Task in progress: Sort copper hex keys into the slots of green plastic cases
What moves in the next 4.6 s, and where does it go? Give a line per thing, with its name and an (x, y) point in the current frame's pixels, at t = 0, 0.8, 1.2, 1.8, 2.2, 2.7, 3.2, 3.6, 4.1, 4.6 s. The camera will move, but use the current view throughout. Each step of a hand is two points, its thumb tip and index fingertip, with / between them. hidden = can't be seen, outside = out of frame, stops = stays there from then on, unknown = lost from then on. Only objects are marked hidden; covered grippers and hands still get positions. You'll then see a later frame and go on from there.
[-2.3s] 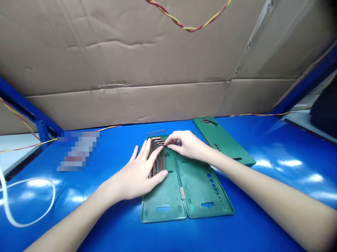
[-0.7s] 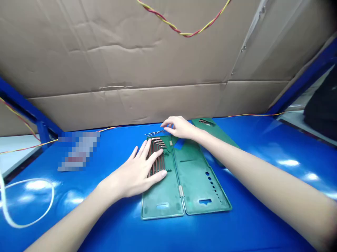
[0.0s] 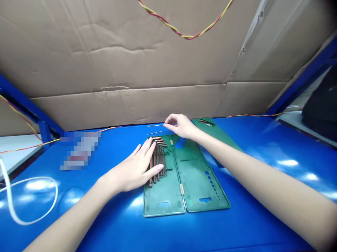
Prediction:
small copper hex key: (156, 125) (166, 158) stops
left hand: (162, 167)/(157, 142) (168, 170)/(162, 142) (169, 167)/(160, 141) (169, 169)/(161, 142) (168, 165)/(160, 142) (167, 161)/(159, 141) (167, 160)/(158, 140) (166, 159)/(160, 140) (167, 160)/(159, 138) (170, 173)/(165, 143)
right hand: (165, 125)/(166, 126) (166, 151)/(163, 150) (165, 150)/(163, 146) (170, 146)/(166, 147) (171, 147)/(166, 148) (171, 148)/(166, 149) (172, 147)/(166, 151) (174, 150)/(166, 153) (174, 142)/(168, 142) (163, 133)/(161, 132)

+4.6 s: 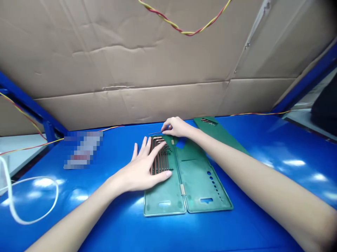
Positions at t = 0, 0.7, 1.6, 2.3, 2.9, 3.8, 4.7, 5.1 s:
thin copper hex key: (156, 132) (162, 128) (171, 161) stops
left hand: (171, 173)/(166, 143) (167, 174)/(162, 143) (170, 171)/(162, 142) (172, 167)/(163, 140) (172, 165)/(162, 141) (172, 165)/(163, 141) (171, 161)/(161, 140) (169, 159)/(161, 139)
right hand: (164, 133)/(162, 132) (170, 126)/(168, 124) (171, 154)/(167, 155) (167, 149)/(164, 147) (168, 147)/(166, 149) (175, 149)/(169, 153) (174, 148)/(168, 150) (176, 149)/(169, 153)

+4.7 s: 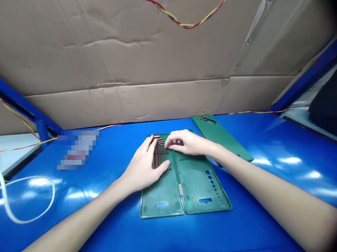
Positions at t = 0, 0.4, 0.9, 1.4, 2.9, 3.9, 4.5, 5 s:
green plastic hex key case: (179, 174) (178, 174) (178, 173) (173, 174) (171, 178) stops
medium copper hex key: (163, 157) (163, 157) (163, 157) (163, 157) (163, 157) (151, 167) (155, 173) (166, 158)
thin copper hex key: (167, 159) (167, 159) (161, 164) stops
left hand: (168, 161)/(158, 139) (167, 159)/(158, 138) (167, 160)/(156, 137) (163, 160)/(151, 136) (158, 179)/(153, 142) (157, 177)/(155, 141) (156, 171)/(158, 143) (157, 170)/(159, 145)
right hand: (171, 147)/(166, 149) (174, 148)/(167, 153) (182, 161)/(173, 164) (180, 174)/(167, 176) (161, 131)/(161, 132) (154, 152)/(150, 155) (158, 155)/(156, 159) (171, 142)/(166, 145)

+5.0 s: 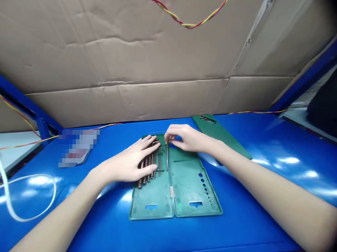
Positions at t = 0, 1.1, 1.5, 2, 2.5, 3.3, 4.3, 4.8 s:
medium copper hex key: (167, 155) (165, 156) (161, 156) (158, 156) (156, 158) (157, 159) stops
left hand: (157, 168)/(160, 144) (156, 171)/(156, 141) (154, 171)/(155, 141) (156, 168)/(157, 142) (158, 171)/(158, 140) (160, 171)/(156, 140) (161, 164)/(156, 140) (157, 176)/(150, 139)
right hand: (171, 140)/(167, 143) (166, 141)/(162, 141) (158, 141)/(157, 139) (156, 141)/(157, 137) (158, 143)/(157, 142) (162, 146)/(157, 148) (176, 130)/(169, 130) (161, 132)/(160, 133)

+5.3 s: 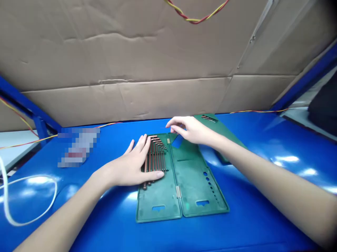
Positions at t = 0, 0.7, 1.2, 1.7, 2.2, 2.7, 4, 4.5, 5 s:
tiny copper hex key: (170, 136) (168, 158) (168, 158) (169, 158) (168, 160) (169, 160) (169, 163) stops
left hand: (161, 174)/(153, 137) (168, 168)/(156, 137) unknown
right hand: (173, 127)/(168, 129) (168, 153)/(163, 151) (170, 149)/(167, 149) (170, 145)/(168, 147) (169, 149)/(166, 149) (172, 148)/(167, 152) (185, 162)/(173, 165) (181, 174)/(169, 177) (190, 155)/(178, 146)

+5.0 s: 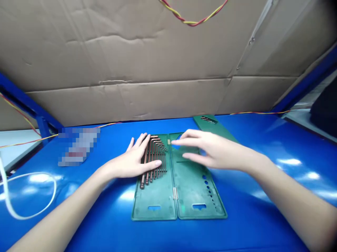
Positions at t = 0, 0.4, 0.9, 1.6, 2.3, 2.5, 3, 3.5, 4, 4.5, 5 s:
green plastic hex key case: (174, 176) (182, 172) (176, 169) (179, 170) (185, 157) (187, 158) (203, 139) (219, 137) (223, 138) (228, 138) (228, 138)
left hand: (158, 162)/(151, 134) (154, 168)/(151, 137) (149, 139)/(151, 129) (156, 149)/(157, 134) (155, 151)/(151, 134) stops
right hand: (186, 156)/(174, 147) (197, 142)/(194, 129) (171, 177)/(161, 160) (156, 194)/(162, 177) (186, 172)/(179, 132) (185, 172)/(180, 135) (196, 145)/(195, 122) (210, 140)/(209, 121) (196, 139)/(199, 121) (186, 136)/(191, 117) (171, 159)/(168, 140)

